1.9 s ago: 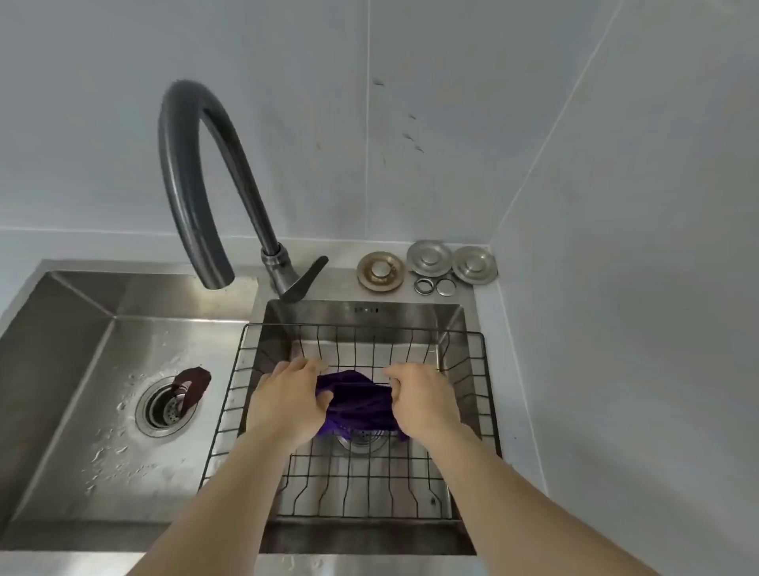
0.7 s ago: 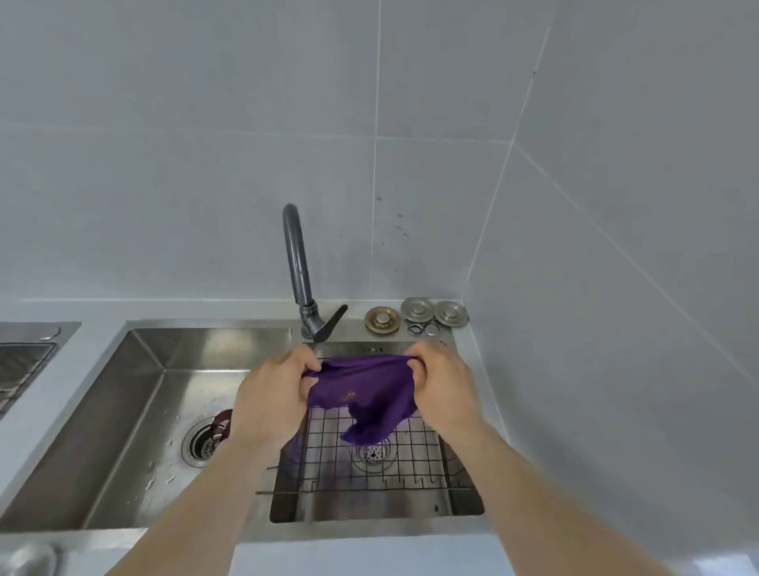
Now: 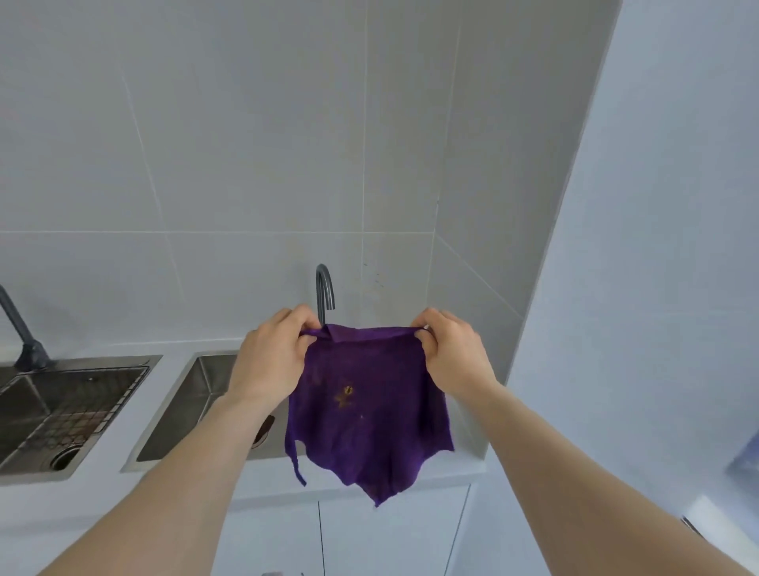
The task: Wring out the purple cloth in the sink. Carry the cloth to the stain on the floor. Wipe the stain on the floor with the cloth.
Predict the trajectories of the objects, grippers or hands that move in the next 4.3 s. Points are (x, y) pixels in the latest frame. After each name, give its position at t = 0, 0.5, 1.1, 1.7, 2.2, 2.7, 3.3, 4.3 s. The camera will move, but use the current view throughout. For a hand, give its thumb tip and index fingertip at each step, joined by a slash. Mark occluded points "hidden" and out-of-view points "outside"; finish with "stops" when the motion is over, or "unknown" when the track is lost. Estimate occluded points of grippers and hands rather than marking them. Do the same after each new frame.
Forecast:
purple cloth: (369, 404) (441, 492) outside outside outside outside outside outside
left hand: (310, 332)/(315, 331) (368, 433)/(378, 431) outside outside outside outside outside outside
right hand: (425, 330)/(415, 333) (512, 423)/(497, 423) outside outside outside outside outside outside

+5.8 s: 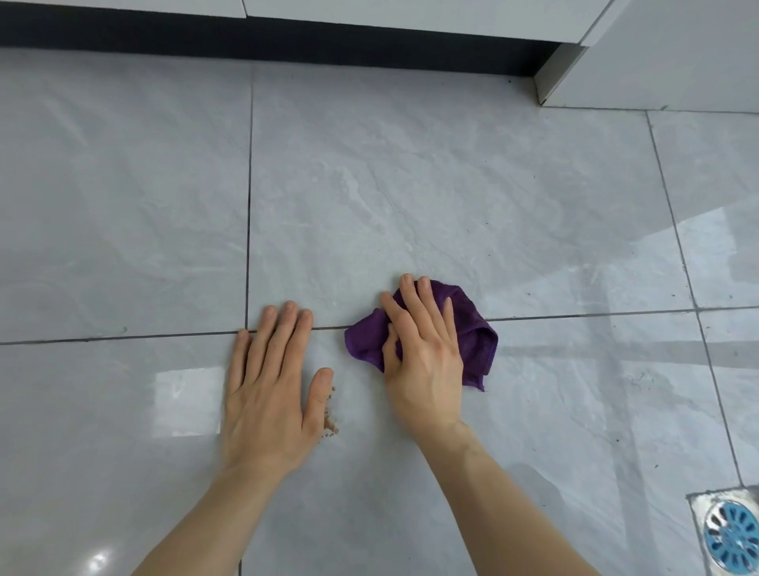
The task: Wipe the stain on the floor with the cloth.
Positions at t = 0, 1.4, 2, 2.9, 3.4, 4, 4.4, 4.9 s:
purple cloth: (427, 335) (356, 411) (386, 298) (453, 391) (334, 449) (496, 288) (516, 367) (385, 445)
left hand: (321, 364)/(301, 313) (271, 375)/(258, 324) (269, 377)/(260, 326) (277, 376)/(262, 326) (261, 376)/(261, 325) (272, 380)/(262, 327) (273, 377)/(260, 325) (279, 380)/(265, 325)
right hand: (400, 331)/(389, 297) (289, 440)/(299, 385) (335, 304)/(345, 265) (407, 379)/(426, 339) (272, 472)/(292, 410) (453, 286)/(463, 248) (477, 348)/(498, 316) (333, 472)/(341, 409)

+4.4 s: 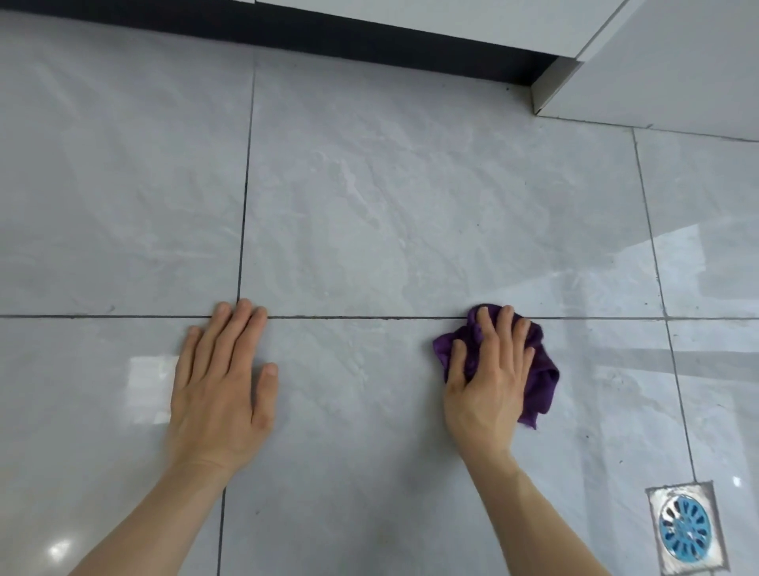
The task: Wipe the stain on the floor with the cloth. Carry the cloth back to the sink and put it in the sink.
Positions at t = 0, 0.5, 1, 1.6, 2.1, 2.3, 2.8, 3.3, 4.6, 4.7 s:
purple cloth: (498, 363) (370, 434) (383, 447) (406, 529) (536, 459) hidden hidden hidden hidden hidden
left hand: (262, 363)/(252, 311) (269, 366)/(257, 312) (367, 508)/(380, 424) (378, 535)/(394, 493) (462, 470)/(507, 415) unknown
right hand: (463, 344)/(484, 314) (318, 458)/(328, 397) (393, 478)/(386, 418) (432, 536)/(414, 501) (564, 474)/(557, 413) unknown

